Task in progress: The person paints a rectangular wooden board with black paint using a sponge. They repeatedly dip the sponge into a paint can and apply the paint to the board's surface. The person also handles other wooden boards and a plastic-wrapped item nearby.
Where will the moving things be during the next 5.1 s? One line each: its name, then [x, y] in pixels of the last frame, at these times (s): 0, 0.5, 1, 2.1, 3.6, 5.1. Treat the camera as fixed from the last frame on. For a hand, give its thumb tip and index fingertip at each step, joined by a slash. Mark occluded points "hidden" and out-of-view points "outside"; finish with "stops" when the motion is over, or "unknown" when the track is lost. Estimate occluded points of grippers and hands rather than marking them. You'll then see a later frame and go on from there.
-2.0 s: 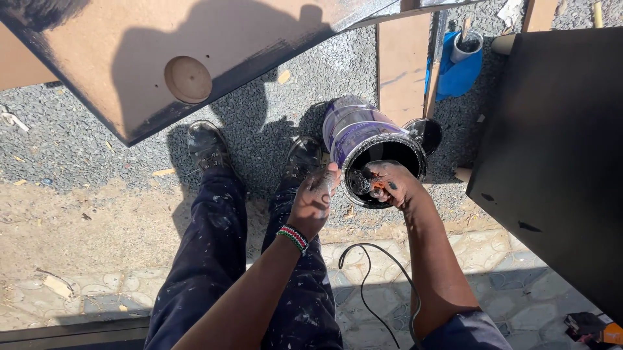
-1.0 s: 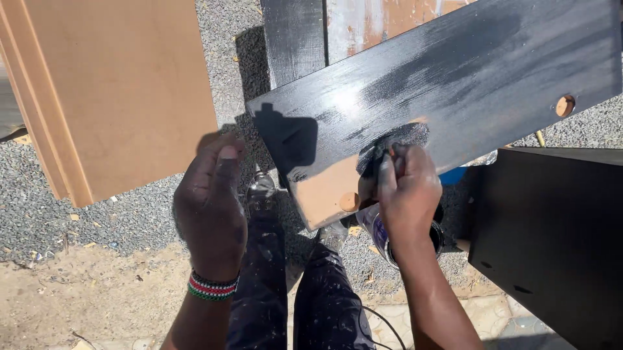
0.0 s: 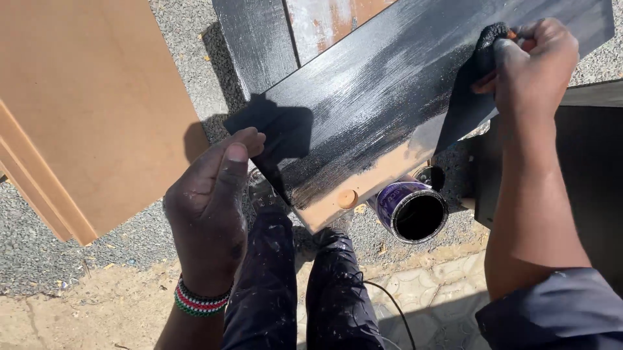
paint-soaked orange sponge: [494, 43] [434, 120] [363, 185] [426, 144] [397, 213] [425, 251]
black-painted board with two round holes: [409, 97] [409, 97] [401, 98] [411, 105] [363, 150] [363, 150]
left hand: [237, 147]/[250, 133] [304, 163]/[312, 149] [246, 205]/[295, 202] [258, 213]/[291, 242] [382, 218]/[385, 225] [378, 214]/[379, 206]
right hand: [506, 47]/[507, 45] [444, 126]/[448, 130] [366, 190]/[376, 194] [440, 151]/[448, 163] [406, 210]/[403, 215] [424, 253]/[419, 236]

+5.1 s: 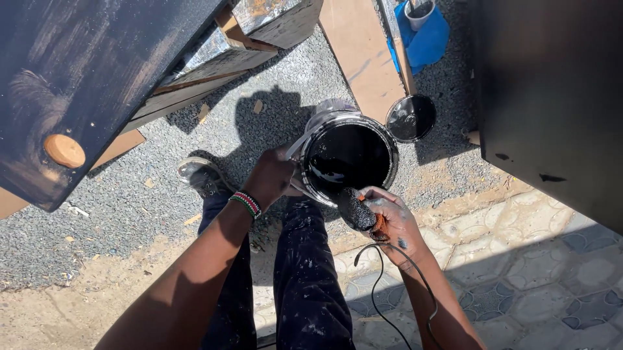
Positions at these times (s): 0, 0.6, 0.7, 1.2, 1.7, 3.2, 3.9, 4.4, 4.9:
paint-soaked orange sponge: [361, 213] [364, 216] [356, 209] [354, 173] [346, 157] [348, 178] outside outside outside
black-painted board with two round holes: [78, 68] [78, 68] [78, 68] [78, 68] [78, 68] [78, 68] [78, 68] [78, 68] outside
open purple can of black paint: [346, 156] [354, 170] [354, 168] [352, 152] [353, 152] [357, 162] stops
left hand: [294, 171]/[297, 160] [319, 205]/[313, 192] [323, 202]/[314, 191] [315, 165]/[319, 156] [303, 156]/[297, 143] [302, 166]/[308, 154] outside outside unknown
right hand: [358, 217]/[354, 193] [368, 211]/[363, 200] [363, 212]/[356, 198] [349, 178]/[359, 163] [354, 154]/[358, 150] [345, 161]/[350, 167] outside unknown

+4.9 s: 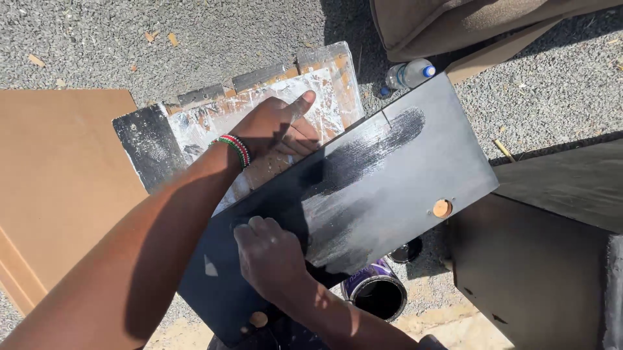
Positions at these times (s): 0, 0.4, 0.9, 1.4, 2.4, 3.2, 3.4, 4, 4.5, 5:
paint-soaked orange sponge: [239, 224] [434, 95] [451, 85] [470, 73] [270, 195] [174, 240] outside [350, 345] [366, 292] [371, 304]
black-painted board with two round holes: [336, 204] [323, 211] [325, 209] [319, 213] [314, 216] [315, 212] [320, 221] [243, 246] stops
left hand: [316, 93]/[317, 140] [321, 116]/[313, 148] [293, 101]/[307, 143] [299, 119]/[298, 153] [90, 252]/[153, 256] [186, 296]/[245, 315] [220, 309]/[236, 316] [259, 347]/[280, 349] [329, 330]/[336, 329] [344, 315]/[342, 306]
right hand: [245, 235]/[242, 235] [441, 95]/[440, 89] [201, 255]/[199, 268] [479, 70]/[482, 70] [269, 198]/[275, 194] [178, 245]/[184, 236] outside [354, 343]/[352, 344] [370, 291]/[374, 289] [372, 305]/[372, 298]

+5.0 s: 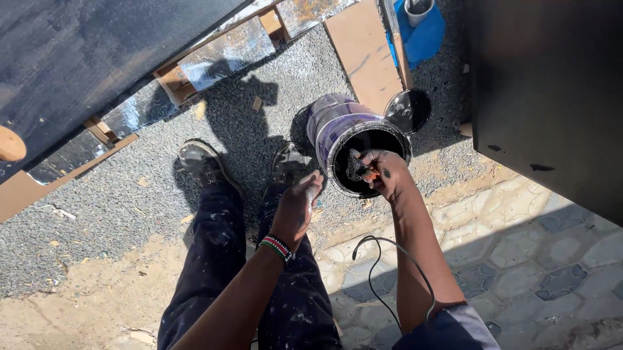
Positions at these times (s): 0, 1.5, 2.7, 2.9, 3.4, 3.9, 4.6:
paint-soaked orange sponge: [362, 170] [451, 139] outside outside outside outside outside
black-painted board with two round holes: [88, 53] [88, 53] outside outside outside outside outside
left hand: [320, 181]/[320, 173] [334, 117]/[366, 112] unknown
right hand: [363, 170]/[363, 164] [457, 138]/[427, 106] outside outside outside outside outside

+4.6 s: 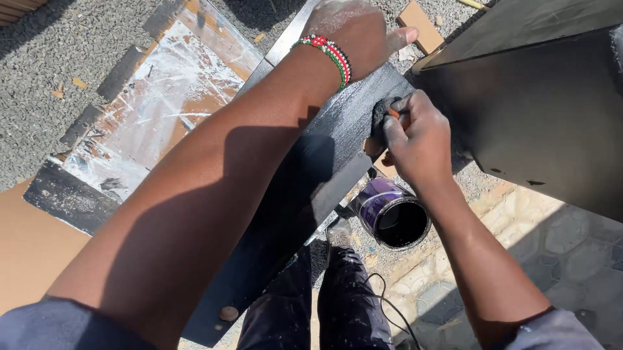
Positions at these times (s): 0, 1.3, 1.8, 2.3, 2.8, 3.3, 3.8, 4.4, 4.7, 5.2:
paint-soaked orange sponge: [387, 117] [385, 224] [388, 226] [399, 239] [402, 243] [339, 258] [317, 270] outside [329, 195] outside
black-painted board with two round holes: [302, 180] [241, 241] [241, 241] [241, 241] [241, 241] [258, 184] [258, 200] [251, 202] [256, 197] [246, 209]
left hand: [413, 40]/[356, 66] [373, 264]/[371, 253] [374, 263]/[369, 253] [382, 261]/[372, 242] [363, 272]/[360, 257] [182, 344]/[173, 332] outside/[190, 341] [139, 326]/outside [141, 329]/[172, 328] [128, 341]/[153, 339]
right hand: [411, 113]/[411, 107] [393, 220]/[395, 219] [396, 218]/[394, 220] [397, 233]/[403, 232] [389, 229]/[396, 229] [343, 256]/[343, 243] [318, 268]/[315, 260] outside [334, 195]/[341, 197] outside

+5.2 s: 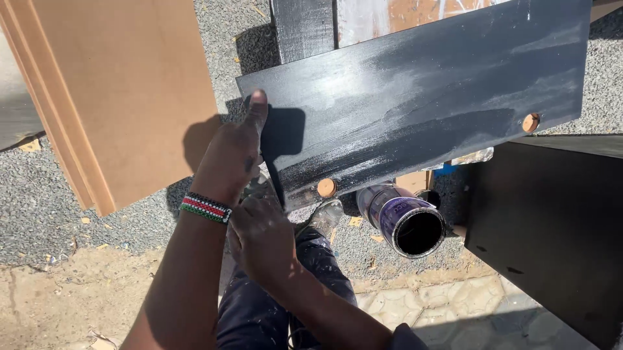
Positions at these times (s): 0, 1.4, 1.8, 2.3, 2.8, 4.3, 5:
paint-soaked orange sponge: [249, 192] [232, 167] [408, 95] [273, 184] [250, 150] [464, 201] [250, 277]
black-painted board with two round holes: [414, 97] [408, 93] [390, 99] [385, 95] [386, 97] [402, 111] [127, 242]
left hand: [267, 109]/[258, 135] [215, 52]/[263, 85] [183, 41]/[193, 90] [143, 36]/[217, 46] [158, 38]/[192, 15] [344, 77]/[367, 45] outside
right hand: [235, 215]/[232, 217] [241, 174]/[233, 173] [419, 102]/[419, 97] [280, 200]/[274, 193] [257, 157]/[257, 152] [466, 188]/[464, 189] [274, 284]/[241, 267]

